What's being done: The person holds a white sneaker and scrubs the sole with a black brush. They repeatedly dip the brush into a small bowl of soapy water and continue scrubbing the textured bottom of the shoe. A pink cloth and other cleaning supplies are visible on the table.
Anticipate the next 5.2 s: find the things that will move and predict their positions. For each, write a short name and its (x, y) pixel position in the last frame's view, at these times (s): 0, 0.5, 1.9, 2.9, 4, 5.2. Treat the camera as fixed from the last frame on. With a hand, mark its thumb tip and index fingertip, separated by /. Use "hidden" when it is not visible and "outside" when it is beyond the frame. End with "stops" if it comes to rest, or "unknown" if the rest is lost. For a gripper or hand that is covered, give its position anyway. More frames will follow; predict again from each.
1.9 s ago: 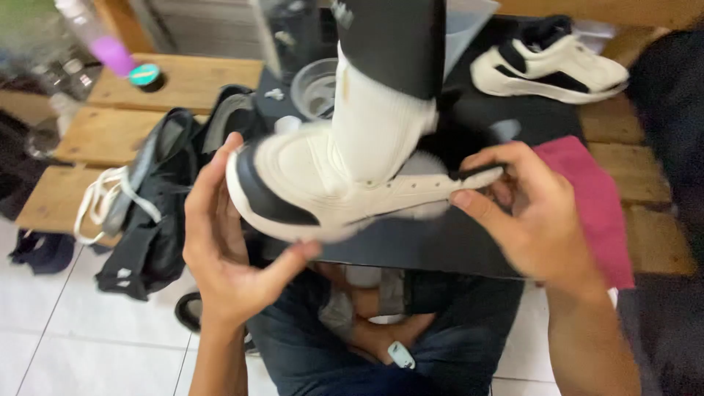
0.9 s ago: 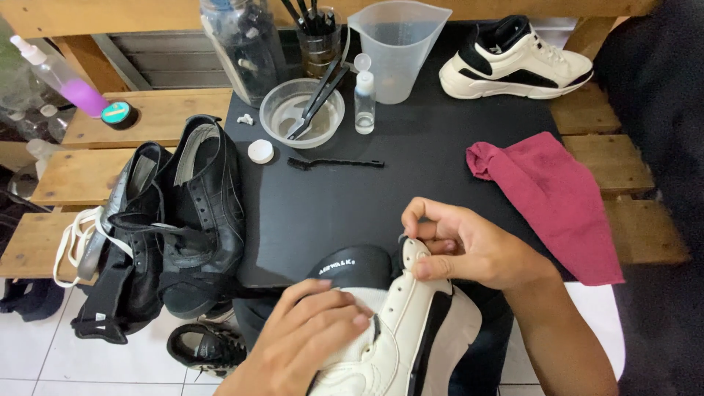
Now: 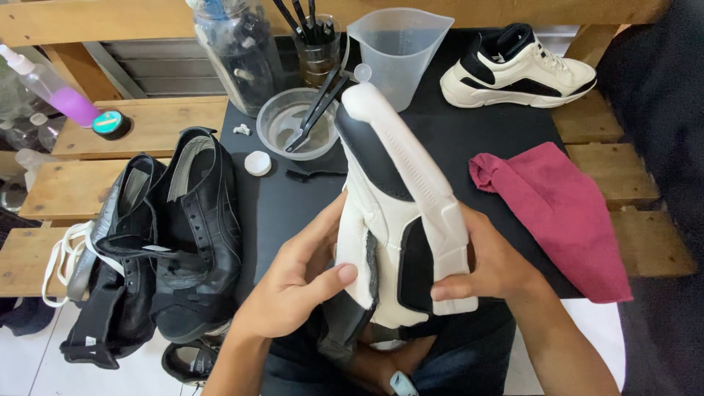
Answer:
white sneaker with black trim, unlaced: (398, 215) (383, 226) (379, 252) (330, 257) (368, 242) (436, 257)
black scrubbing brush: (319, 99) (319, 99) (319, 99) (297, 116) (361, 110) (431, 196)
left hand: (353, 267)/(358, 187) (357, 258)/(348, 184) (309, 351)/(262, 207) (262, 266)/(253, 244) (357, 316)/(307, 203) (441, 332)/(397, 202)
right hand: (431, 291)/(420, 220) (423, 284)/(415, 238) (420, 306)/(380, 208) (324, 88)/(312, 94) (385, 122)/(369, 120) (416, 168)/(458, 172)

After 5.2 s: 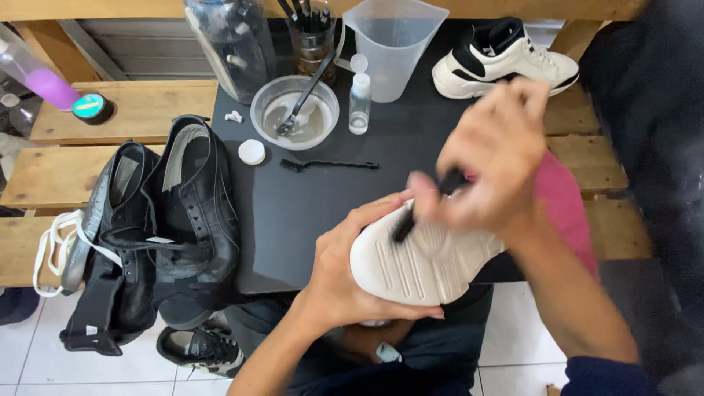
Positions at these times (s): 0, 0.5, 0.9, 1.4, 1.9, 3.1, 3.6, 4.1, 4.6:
white sneaker with black trim, unlaced: (431, 251) (396, 260) (411, 266) (434, 257) (445, 178) (467, 164) (458, 176) (441, 195) (408, 202)
black scrubbing brush: (431, 200) (470, 224) (502, 288) (553, 280) (536, 166) (565, 83) (545, 99) (525, 144) (467, 197)
left hand: (435, 317)/(396, 202) (417, 338)/(414, 229) (416, 341)/(438, 216) (472, 314)/(468, 209) (468, 209)/(483, 136) (509, 190)/(495, 132) (520, 213)/(487, 137) (482, 283)/(466, 162) (420, 268)/(441, 162)
right hand: (415, 172)/(452, 175) (454, 199)/(481, 179) (457, 273)/(488, 229) (480, 243)/(524, 211) (474, 154)/(528, 129) (513, 48)/(577, 58) (487, 69)/(551, 70) (454, 140)/(506, 115) (405, 192)/(452, 160)

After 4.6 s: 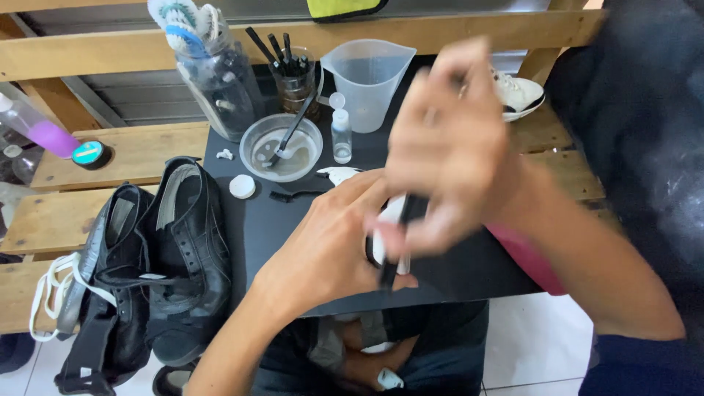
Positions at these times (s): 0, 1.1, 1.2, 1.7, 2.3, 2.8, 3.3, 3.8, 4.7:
white sneaker with black trim, unlaced: (387, 225) (373, 241) (370, 242) (363, 238) (343, 235) (343, 242) (348, 240) (359, 241) (377, 252)
black scrubbing brush: (407, 220) (388, 201) (382, 226) (381, 204) (370, 257) (372, 264) (373, 254) (385, 269) (403, 205)
left hand: (405, 288)/(414, 187) (401, 294)/(388, 203) (402, 294)/(392, 193) (395, 294)/(383, 200) (369, 254)/(374, 188) (365, 262)/(360, 195) (391, 303)/(358, 211) (386, 287)/(357, 221) (416, 311)/(353, 223)
right hand: (371, 217)/(416, 186) (359, 203)/(400, 161) (349, 233)/(386, 182) (358, 199)/(392, 168) (336, 278)/(384, 236) (341, 278)/(389, 241) (345, 242)/(384, 231) (360, 255)/(397, 256) (382, 180)/(415, 204)

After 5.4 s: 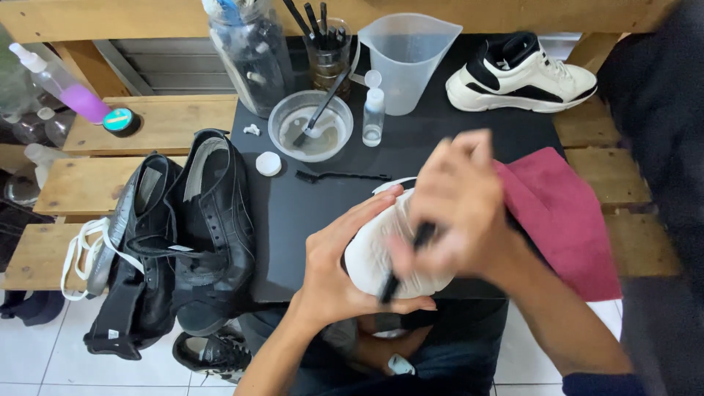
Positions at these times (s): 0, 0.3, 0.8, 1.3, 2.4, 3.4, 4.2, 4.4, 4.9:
white sneaker with black trim, unlaced: (396, 244) (410, 250) (407, 249) (397, 248) (389, 239) (381, 253) (372, 250) (379, 248) (385, 246)
black scrubbing brush: (416, 244) (424, 192) (405, 205) (399, 240) (404, 237) (337, 119) (330, 108) (345, 80) (371, 216)
left hand: (433, 308)/(390, 198) (423, 316)/(395, 201) (413, 312)/(397, 191) (405, 310)/(395, 188) (402, 302)/(391, 180) (364, 329)/(333, 219) (355, 319)/(320, 214) (367, 320)/(335, 211) (380, 307)/(351, 195)
right hand: (405, 206)/(425, 217) (396, 173)/(429, 182) (389, 203)/(422, 187) (366, 227)/(418, 217) (390, 216)/(430, 215) (349, 97)/(375, 109) (325, 104)/(341, 94) (351, 57)/(376, 84) (336, 209)/(379, 201)

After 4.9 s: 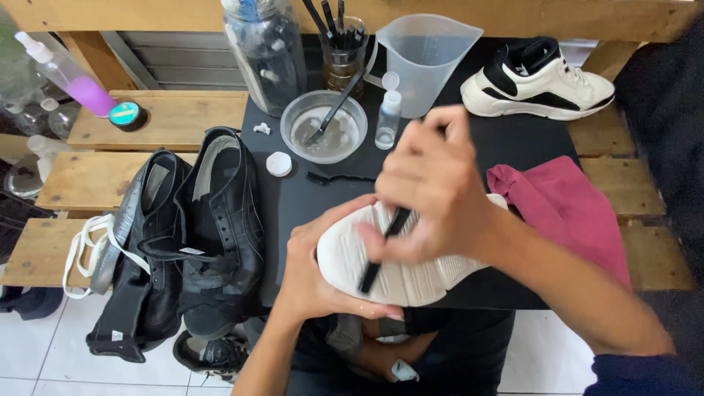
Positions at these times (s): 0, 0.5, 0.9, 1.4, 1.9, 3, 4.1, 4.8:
white sneaker with black trim, unlaced: (405, 255) (405, 258) (391, 250) (385, 243) (387, 247) (398, 257) (416, 269) (429, 259)
black scrubbing brush: (394, 225) (389, 232) (406, 228) (405, 240) (406, 236) (389, 247) (406, 250) (436, 274)
left hand: (398, 319)/(371, 201) (397, 320)/(369, 205) (387, 312)/(358, 202) (380, 305)/(347, 197) (386, 308)/(355, 202) (391, 317)/(360, 212) (410, 337)/(381, 227) (449, 337)/(402, 230)
right hand: (358, 217)/(403, 209) (364, 224)/(394, 218) (385, 213)/(413, 214) (376, 229)/(410, 225) (381, 223)/(411, 217) (371, 261)/(403, 224) (385, 243)/(426, 234) (424, 247)/(438, 267)

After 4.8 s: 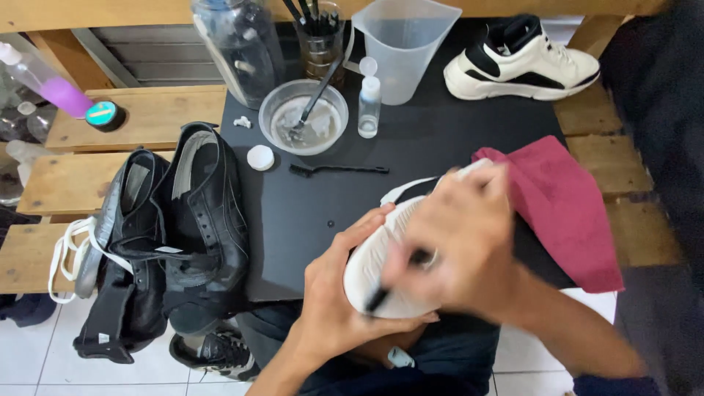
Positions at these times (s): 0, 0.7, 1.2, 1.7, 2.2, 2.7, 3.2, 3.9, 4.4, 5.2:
white sneaker with black trim, unlaced: (407, 247) (419, 240) (418, 243) (429, 244) (435, 235) (450, 241) (460, 238) (426, 262) (403, 250) (394, 242)
black scrubbing brush: (412, 262) (422, 276) (419, 278) (446, 270) (450, 309) (491, 293) (499, 290) (458, 250) (445, 243) (428, 259)
left hand: (429, 324)/(380, 219) (436, 319)/(386, 221) (443, 323)/(394, 227) (469, 315)/(420, 224) (439, 295)/(427, 223) (452, 292)/(443, 215) (497, 326)/(471, 224) (459, 332)/(417, 218) (428, 324)/(387, 212) (404, 317)/(360, 212)
right hand: (400, 235)/(414, 255) (411, 241)/(433, 268) (411, 241)/(430, 261) (441, 223)/(467, 247) (427, 269)/(463, 297) (440, 300)/(490, 322) (457, 260)/(529, 293) (455, 211)/(471, 237) (434, 208)/(456, 228) (415, 230)/(437, 251)

